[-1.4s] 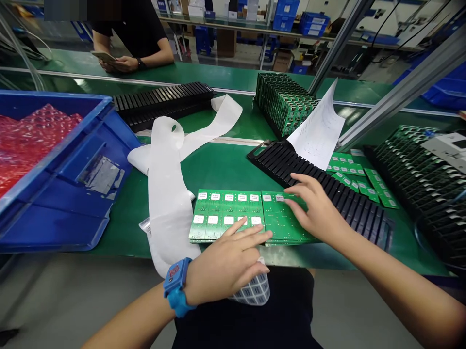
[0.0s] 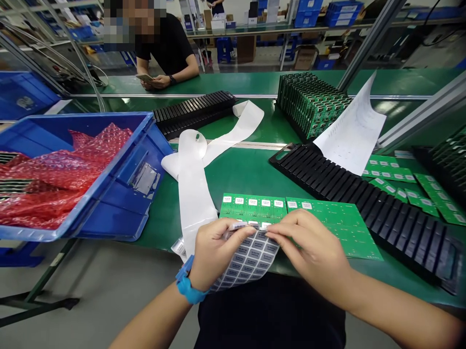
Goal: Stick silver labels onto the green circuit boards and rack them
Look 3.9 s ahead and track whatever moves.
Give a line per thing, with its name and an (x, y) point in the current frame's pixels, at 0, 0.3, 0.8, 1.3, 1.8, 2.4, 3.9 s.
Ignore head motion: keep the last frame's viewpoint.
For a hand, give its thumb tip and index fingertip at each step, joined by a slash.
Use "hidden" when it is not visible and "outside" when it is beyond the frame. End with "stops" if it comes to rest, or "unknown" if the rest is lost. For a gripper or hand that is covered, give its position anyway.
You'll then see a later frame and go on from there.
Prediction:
silver label strip with white backing: (248, 260) (203, 233) (215, 204) (231, 167) (305, 227) (303, 231) (302, 227)
left hand: (251, 229)/(251, 233) (180, 197)/(180, 195) unknown
right hand: (275, 237)/(264, 233) (318, 203)/(316, 208) (321, 205)/(325, 208) (332, 203)/(329, 195) (336, 205)/(325, 195) (313, 225)/(310, 227) (370, 232)/(360, 225)

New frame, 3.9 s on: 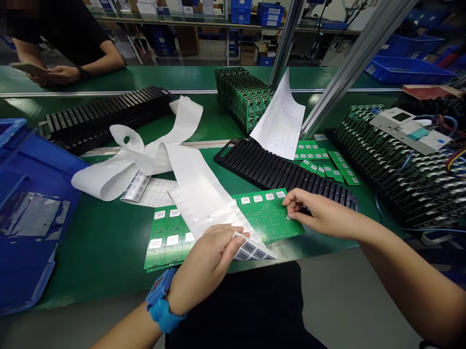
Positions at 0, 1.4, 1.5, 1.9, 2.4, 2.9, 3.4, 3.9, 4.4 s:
left hand: (242, 239)/(253, 237) (248, 255)/(253, 251) (249, 255)/(253, 250) (250, 255)/(254, 250) (250, 255)/(254, 249) (247, 247)/(251, 248) (237, 235)/(228, 257) (239, 251)/(247, 243) (226, 240)/(234, 244)
right hand: (292, 214)/(285, 210) (292, 214)/(284, 211) (291, 216)/(285, 217) (293, 212)/(296, 219) (292, 212)/(296, 220) (313, 223)/(297, 221) (262, 244)/(259, 249) (277, 215)/(283, 222) (274, 214)/(261, 204)

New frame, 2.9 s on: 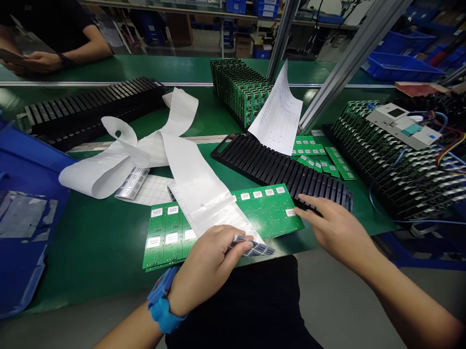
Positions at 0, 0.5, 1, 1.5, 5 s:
silver label strip with white backing: (232, 221) (232, 230) (230, 224) (227, 226) outside
green circuit board panel: (267, 212) (267, 212) (267, 212) (267, 212) (172, 174)
left hand: (248, 243)/(252, 244) (238, 231)/(229, 253) (240, 247)/(248, 239) (228, 237)/(235, 240) unknown
right hand: (312, 218)/(297, 216) (263, 240)/(261, 245) (277, 211)/(283, 218) (275, 210)/(261, 200) (185, 191)/(187, 167)

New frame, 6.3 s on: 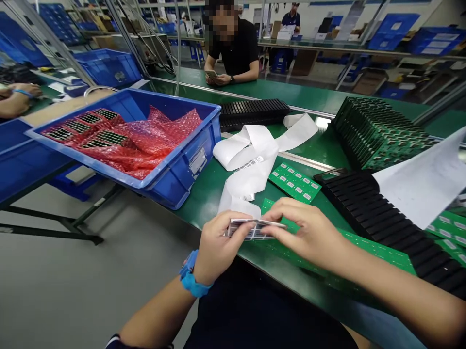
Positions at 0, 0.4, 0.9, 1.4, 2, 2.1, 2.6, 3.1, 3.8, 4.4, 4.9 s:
silver label strip with white backing: (248, 227) (250, 233) (187, 197) (188, 221) (227, 247) (236, 263) (252, 272) (266, 280) (267, 259) (273, 274) (281, 271)
left hand: (250, 222)/(252, 220) (243, 221)/(243, 225) (165, 189)/(163, 186) (168, 215)/(167, 211) (214, 236)/(219, 249) (229, 241)/(222, 262) (243, 247)/(238, 270) (264, 258)/(277, 257) (267, 249)/(259, 222) (273, 252)/(270, 258) (281, 254)/(280, 255)
right hand: (266, 234)/(263, 227) (260, 233)/(253, 205) (266, 219)/(271, 229) (265, 226)/(266, 223) (276, 231)/(272, 228) (277, 234)/(270, 230) (289, 225)/(296, 236) (297, 235)/(301, 233) (311, 246)/(307, 246) (288, 261)/(279, 245) (303, 261)/(293, 257)

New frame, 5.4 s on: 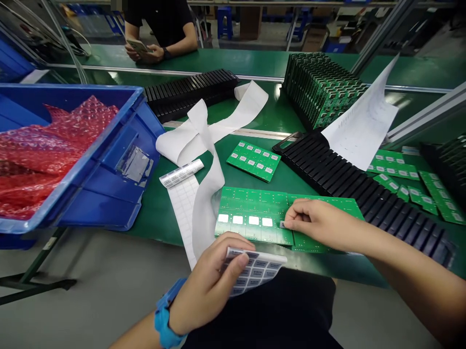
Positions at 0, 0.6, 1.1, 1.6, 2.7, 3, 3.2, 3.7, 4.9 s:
silver label strip with white backing: (253, 269) (258, 265) (258, 261) (263, 262) (269, 256) (273, 260) (273, 260) (274, 258) (275, 255)
left hand: (243, 256)/(255, 253) (247, 250)/(263, 243) (251, 247)/(262, 233) (260, 243)/(270, 236) (254, 244)/(261, 231) (268, 250)/(262, 221) (265, 248)/(265, 233) (272, 247)/(269, 241) (267, 234)/(271, 241)
right hand: (287, 220)/(293, 229) (304, 221)/(293, 212) (304, 224)/(297, 224) (269, 240)/(265, 240) (322, 224)/(323, 221) (342, 224)/(330, 219) (338, 224)/(328, 219) (298, 260)/(294, 239) (355, 225)/(361, 236)

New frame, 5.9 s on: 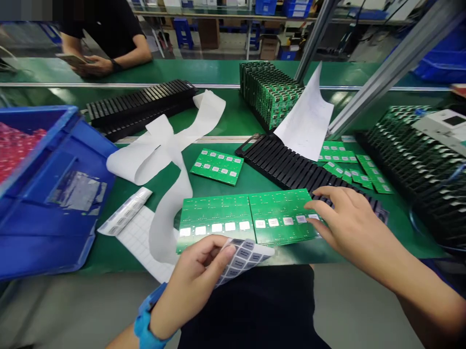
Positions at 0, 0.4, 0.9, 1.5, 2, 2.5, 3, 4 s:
silver label strip with white backing: (244, 258) (243, 264) (260, 278) (261, 278) (261, 280) (259, 271) (221, 256) (249, 281)
left hand: (232, 248)/(235, 256) (228, 253)/(218, 271) (259, 273)/(248, 285) (257, 273)/(249, 286) (257, 272)/(248, 287) (252, 264)/(249, 277) (223, 252)/(228, 237) (255, 281)/(250, 281)
right hand: (311, 218)/(306, 213) (245, 239)/(249, 243) (305, 192)/(311, 196) (297, 189)/(286, 183) (294, 195)/(282, 180) (299, 199)/(294, 186) (235, 247)/(237, 255) (278, 195)/(283, 199)

